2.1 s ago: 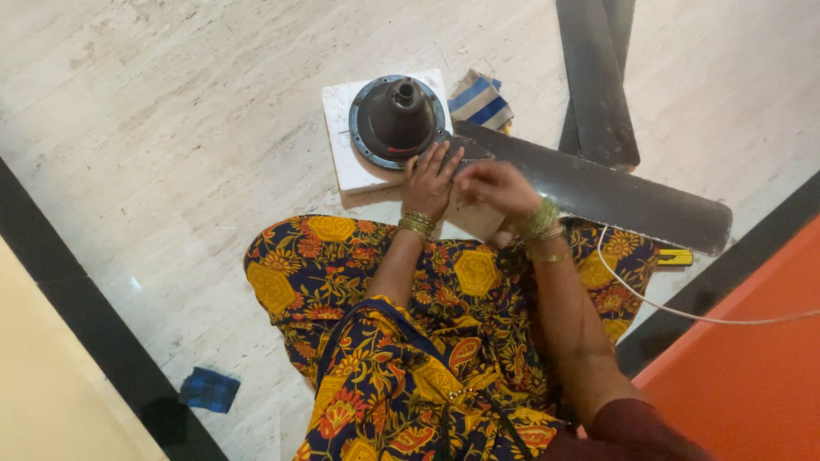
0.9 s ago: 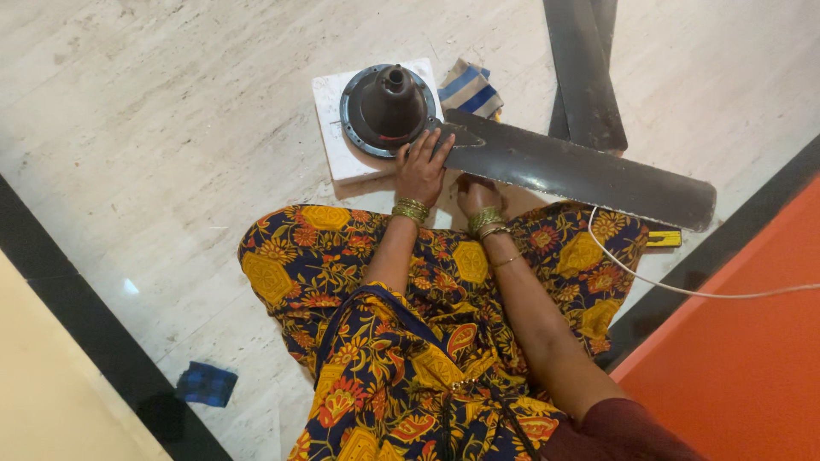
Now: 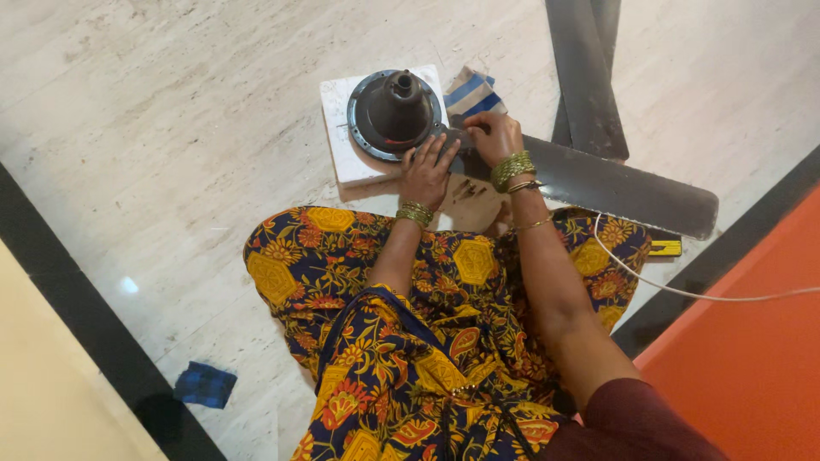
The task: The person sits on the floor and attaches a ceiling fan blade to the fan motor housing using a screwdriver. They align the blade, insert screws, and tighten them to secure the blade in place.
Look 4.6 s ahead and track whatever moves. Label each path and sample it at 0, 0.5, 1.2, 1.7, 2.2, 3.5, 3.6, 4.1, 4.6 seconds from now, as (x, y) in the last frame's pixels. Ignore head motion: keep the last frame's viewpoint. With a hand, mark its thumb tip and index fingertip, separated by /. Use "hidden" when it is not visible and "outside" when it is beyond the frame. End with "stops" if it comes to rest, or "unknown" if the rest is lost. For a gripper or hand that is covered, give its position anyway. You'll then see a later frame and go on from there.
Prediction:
small metal screw: (464, 128) (471, 154) (454, 126) (440, 125) hidden hidden (438, 121) hidden hidden
right hand: (469, 127)/(467, 121) (475, 154)/(479, 146) (461, 125)/(459, 119) (445, 121)/(440, 116) (442, 118)/(440, 116) (440, 118)/(440, 106) (439, 119)/(440, 107) (441, 121)/(437, 118) (442, 118)/(440, 117)

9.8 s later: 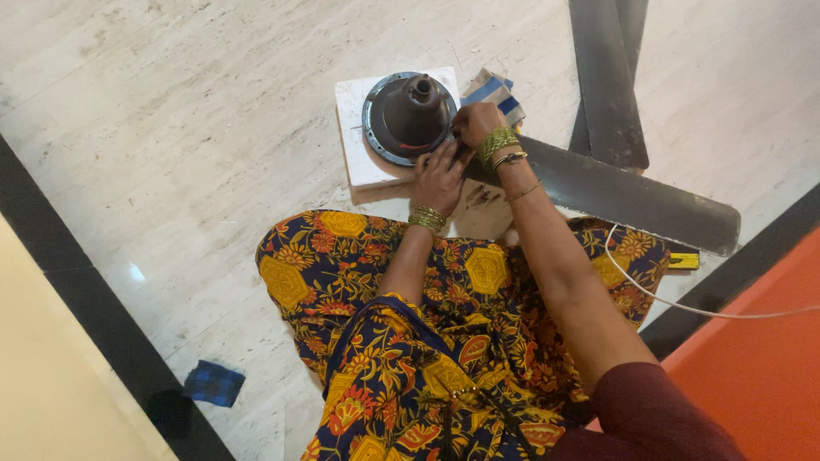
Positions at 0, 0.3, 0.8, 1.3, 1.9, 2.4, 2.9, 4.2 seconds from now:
left hand: (460, 173)/(470, 149) (461, 174)/(469, 151) (463, 175)/(469, 152) (463, 174)/(474, 147) (467, 177)/(463, 144) (470, 153)/(463, 143) (489, 184)/(462, 143) (492, 185)/(461, 144)
right hand: (459, 122)/(454, 122) (456, 124)/(457, 123) (457, 122)/(457, 123) (471, 123)/(477, 113) (469, 130)/(480, 114) (471, 116)/(473, 109) (457, 123)/(463, 120) (460, 121)/(460, 118)

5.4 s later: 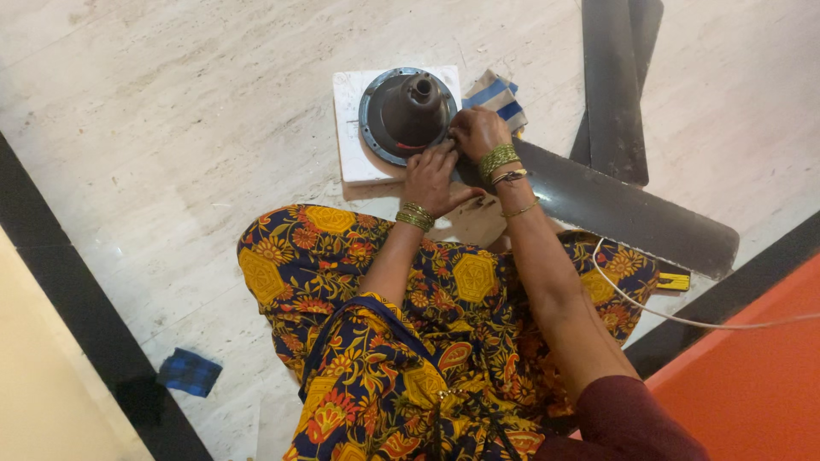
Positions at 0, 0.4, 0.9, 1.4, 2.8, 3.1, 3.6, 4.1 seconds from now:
dark grey fan blade: (603, 205) (603, 204) (604, 206) (600, 201) (572, 188) (587, 190) (575, 184) (574, 183)
left hand: (481, 195)/(453, 151) (482, 195)/(454, 152) (482, 195)/(454, 150) (478, 192)/(453, 148) (459, 185)/(453, 152) stops
right hand: (454, 129)/(457, 124) (453, 130)/(456, 124) (452, 131)/(459, 126) (453, 137)/(455, 126) (501, 183)/(516, 173) (501, 180)/(514, 172) (504, 185)/(515, 181) (513, 197)/(521, 197)

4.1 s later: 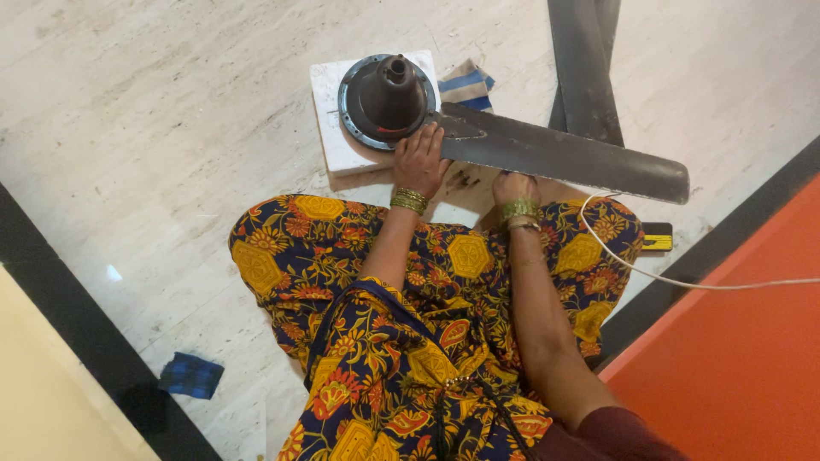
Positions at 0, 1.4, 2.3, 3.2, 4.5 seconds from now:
dark grey fan blade: (561, 155) (560, 164) (578, 178) stops
left hand: (448, 162)/(440, 129) (449, 167)/(441, 134) (441, 169)/(444, 137) (445, 163)/(436, 146) (443, 166)/(437, 149)
right hand: (504, 175)/(511, 174) (474, 179)/(489, 157) (476, 205)/(479, 204) (448, 131)/(444, 122) (435, 133)/(436, 129)

